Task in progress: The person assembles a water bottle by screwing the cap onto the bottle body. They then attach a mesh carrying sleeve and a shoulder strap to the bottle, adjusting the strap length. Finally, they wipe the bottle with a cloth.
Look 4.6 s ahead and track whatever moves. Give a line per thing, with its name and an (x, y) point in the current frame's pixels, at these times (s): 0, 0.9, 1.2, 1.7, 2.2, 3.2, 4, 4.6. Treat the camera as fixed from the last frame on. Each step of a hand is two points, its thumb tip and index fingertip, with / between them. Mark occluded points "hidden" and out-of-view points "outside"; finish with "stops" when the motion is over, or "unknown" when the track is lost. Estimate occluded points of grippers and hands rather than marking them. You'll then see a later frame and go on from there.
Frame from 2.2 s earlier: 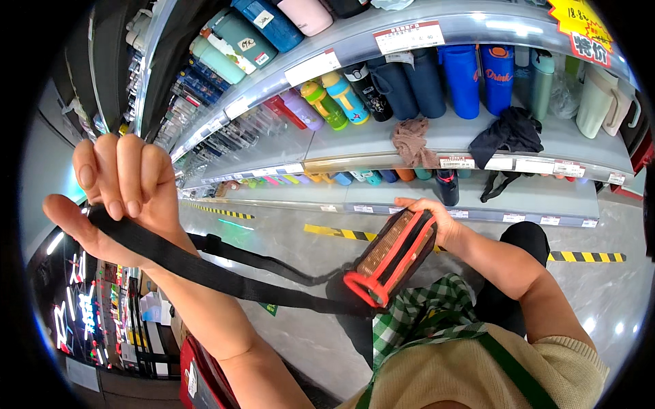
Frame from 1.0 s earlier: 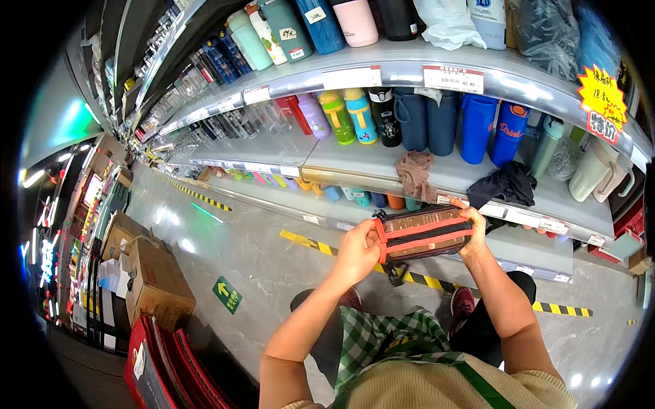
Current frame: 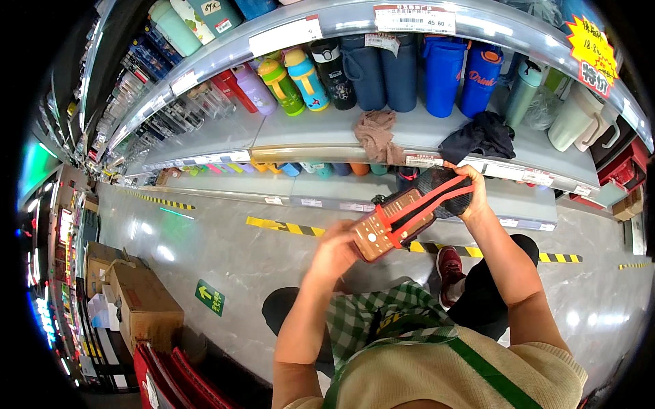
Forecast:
black mesh bottle sleeve with red trim and strap: (427, 201) (463, 187) (455, 190) (450, 198) (448, 196) (446, 196) (453, 197) (407, 230)
smartphone in a dark red case: (390, 226) (323, 225) (290, 233) (232, 185) (180, 43) (203, 52) (195, 46) (195, 46)
left hand: (351, 232)/(361, 221) (289, 232)/(329, 202) (251, 235)/(288, 199) (191, 184)/(228, 151) (195, 56)/(172, 40) (190, 44)/(195, 45) (159, 80)/(165, 80) (374, 236)/(376, 218)
right hand: (458, 167)/(446, 162) (505, 156)/(490, 145) (492, 160)/(476, 148) (488, 162)/(472, 152) (482, 163)/(471, 154) (479, 167)/(467, 157) (489, 167)/(471, 156) (439, 179)/(429, 185)

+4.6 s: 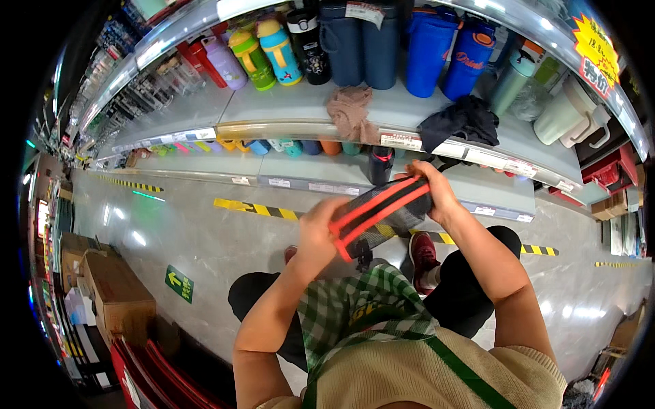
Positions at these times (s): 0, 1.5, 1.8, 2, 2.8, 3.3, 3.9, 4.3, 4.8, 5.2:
black mesh bottle sleeve with red trim and strap: (381, 215) (363, 226) (371, 225) (369, 222) (373, 188) (370, 187) (384, 196) (384, 207) (346, 202) (353, 218)
left hand: (345, 220)/(347, 201) (360, 234)/(353, 205) (372, 247)/(370, 219) (359, 238)/(356, 233) (337, 208)/(353, 206) (340, 211)/(361, 211) (337, 214)/(357, 215) (345, 219)/(355, 222) (310, 210)/(316, 206) (339, 219)/(339, 212)
right hand: (418, 162)/(406, 168) (375, 213)/(379, 210) (380, 207)/(385, 210) (379, 209)/(383, 209) (362, 239)/(363, 233) (361, 228)/(363, 220) (365, 242)/(363, 233) (363, 230)/(362, 223) (386, 197)/(386, 192) (365, 220)/(363, 194)

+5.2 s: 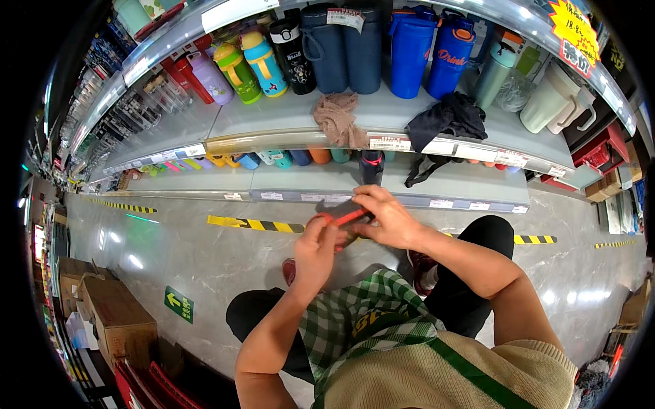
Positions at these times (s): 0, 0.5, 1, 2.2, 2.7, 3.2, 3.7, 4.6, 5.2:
black mesh bottle sleeve with red trim and strap: (348, 223) (352, 225) (341, 212) (294, 228) (344, 260) (335, 261) (335, 234) (345, 231) (302, 242)
navy water bottle with red ring: (372, 168) (372, 168) (372, 168) (372, 168) (371, 169) (377, 172) (479, 212) (366, 233) (322, 252)
left hand: (334, 225)/(334, 219) (346, 244)/(349, 234) (270, 218)/(277, 205) (291, 238)/(318, 220) (308, 238)/(341, 224) (282, 228)/(313, 221) (270, 220)/(300, 209) (256, 232)/(289, 202) (229, 235)/(255, 202)
right hand: (360, 224)/(356, 198) (371, 210)/(363, 194) (384, 192)/(369, 180) (365, 190)/(374, 181) (365, 163)/(379, 150) (395, 171)/(411, 141) (566, 170)/(545, 144) (419, 252)/(448, 186) (392, 276)/(410, 271)

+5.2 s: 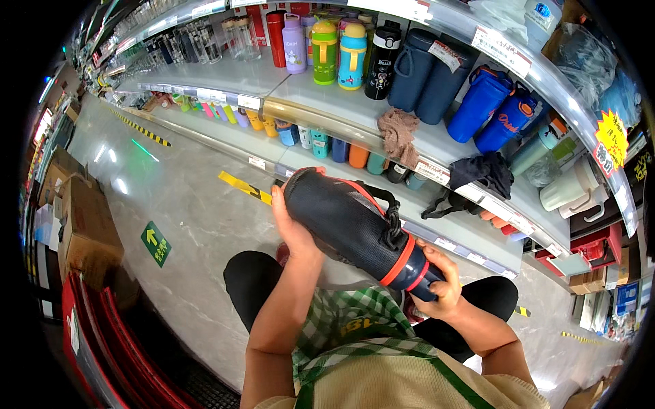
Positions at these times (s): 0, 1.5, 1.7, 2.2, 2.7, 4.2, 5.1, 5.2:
black mesh bottle sleeve with red trim and strap: (343, 223) (413, 264) (416, 259) (412, 261) (413, 269) (396, 294) (397, 291) (398, 288)
navy water bottle with red ring: (363, 237) (413, 273) (416, 268) (412, 269) (413, 277) (397, 300) (398, 296) (399, 294)
left hand: (271, 189)/(310, 170) (405, 279)/(415, 238) (405, 290)/(411, 245) (406, 289)/(413, 245) (406, 263)/(413, 245) (404, 245)/(407, 242) (401, 241)/(410, 239) (399, 239)/(412, 235)
right hand: (404, 284)/(428, 281) (419, 264)/(430, 203) (436, 267)/(431, 210) (442, 252)/(428, 216) (425, 254)/(432, 203) (392, 270)/(393, 246) (393, 278)/(388, 249) (395, 278)/(386, 252)

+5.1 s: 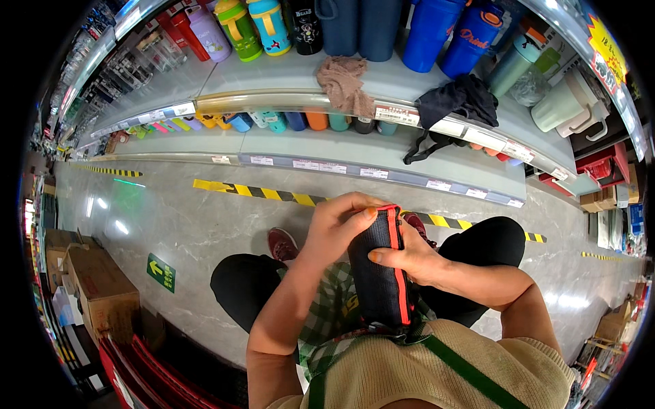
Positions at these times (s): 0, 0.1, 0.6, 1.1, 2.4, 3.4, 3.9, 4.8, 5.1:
black mesh bottle sleeve with red trim and strap: (381, 270) (379, 269) (375, 273) (371, 278) (395, 182) (394, 179) (394, 177) (409, 199) (412, 212)
navy water bottle with red ring: (382, 278) (381, 277) (377, 282) (373, 285) (390, 199) (389, 194) (390, 193) (404, 209) (405, 221)
left hand: (370, 214)/(382, 207) (364, 214)/(382, 203) (367, 224)/(390, 205) (359, 226)/(379, 215) (385, 255)/(379, 210) (380, 265)/(363, 199) (380, 263)/(361, 198) (363, 277)/(376, 202) (368, 280)/(369, 224)
right hand: (372, 257)/(363, 221) (374, 258)/(360, 226) (378, 263)/(353, 238) (366, 260)/(345, 242) (440, 145)/(416, 147) (428, 146)/(432, 146) (436, 158)/(445, 166) (467, 158)/(445, 125) (449, 217)/(473, 136)

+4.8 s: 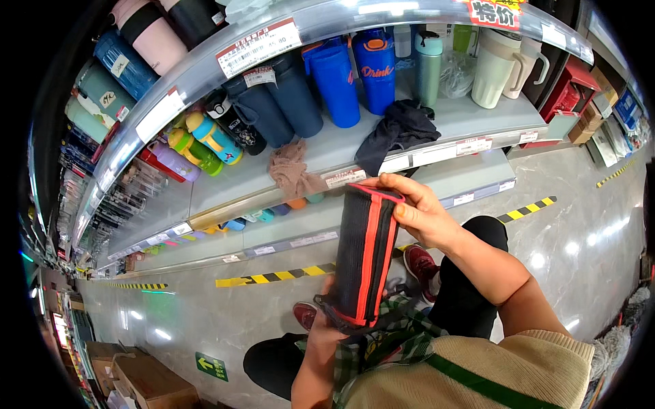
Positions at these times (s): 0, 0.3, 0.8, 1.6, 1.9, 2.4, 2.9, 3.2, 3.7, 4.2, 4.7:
black mesh bottle sleeve with red trim and strap: (364, 256) (377, 263) (385, 271) (377, 260) (368, 254) (372, 253) (365, 251) (367, 255) (359, 260) (363, 264) (348, 278)
navy water bottle with red ring: (362, 266) (374, 272) (381, 279) (369, 268) (361, 263) (365, 261) (360, 260) (357, 272) (344, 279) (344, 280) (322, 279)
left hand: (351, 329)/(346, 265) (369, 326)/(360, 279) (375, 327)/(366, 280) (357, 318)/(337, 277) (351, 308)/(333, 282) (349, 308)/(338, 285) (349, 309)/(338, 280) (330, 308)/(321, 281) (285, 293)/(306, 280) (282, 292)/(300, 268) (332, 285)/(304, 265)
right hand: (395, 202)/(375, 176) (397, 261)/(383, 187) (414, 271)/(392, 208) (423, 217)/(384, 196) (416, 224)/(383, 203) (420, 209)/(388, 216) (393, 216)/(384, 197) (391, 199)/(383, 212) (388, 202)/(373, 226) (380, 226)/(372, 243) (364, 248)/(368, 233)

